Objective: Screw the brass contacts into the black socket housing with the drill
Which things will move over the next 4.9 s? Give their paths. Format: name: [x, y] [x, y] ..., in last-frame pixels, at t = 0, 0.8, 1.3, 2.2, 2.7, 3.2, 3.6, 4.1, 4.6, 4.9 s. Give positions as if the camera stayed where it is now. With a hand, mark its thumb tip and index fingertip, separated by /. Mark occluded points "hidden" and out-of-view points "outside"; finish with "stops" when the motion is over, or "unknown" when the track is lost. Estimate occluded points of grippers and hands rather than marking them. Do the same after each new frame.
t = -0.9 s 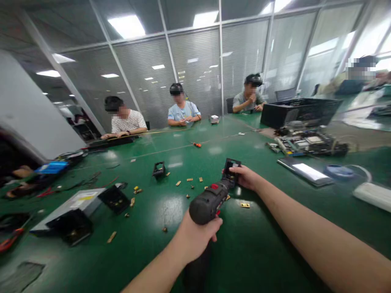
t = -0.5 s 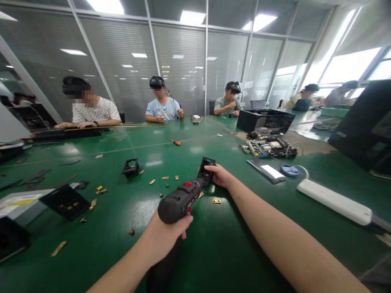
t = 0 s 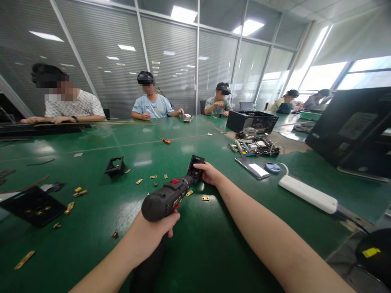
left hand: [180, 213]/[178, 221] [182, 213]/[179, 218] [184, 216]/[183, 205] [193, 220]/[183, 216] [182, 216]/[180, 216] stops

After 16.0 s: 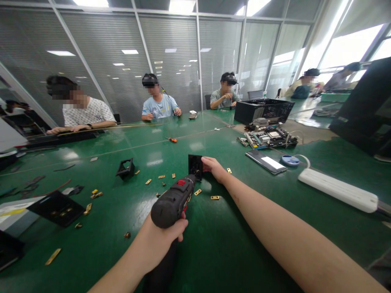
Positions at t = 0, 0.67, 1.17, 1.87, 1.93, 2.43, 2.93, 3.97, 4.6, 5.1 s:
right hand: [200, 159]/[197, 161] [199, 159]/[196, 161] [197, 164]/[195, 162] [196, 173]/[194, 163] [196, 172]/[194, 163] [197, 166]/[194, 163] [197, 165]/[195, 163] [198, 161]/[195, 162] stops

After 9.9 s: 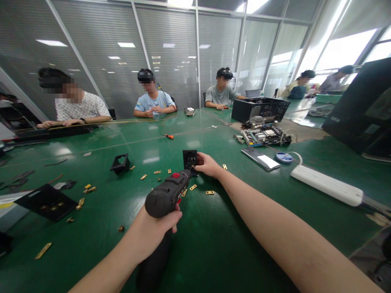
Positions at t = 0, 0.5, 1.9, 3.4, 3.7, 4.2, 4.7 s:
left hand: [182, 212]/[180, 214] [182, 211]/[179, 214] [182, 211]/[180, 212] [181, 212]/[179, 213] [184, 212]/[181, 206] [185, 212]/[182, 203] [184, 212]/[181, 207]

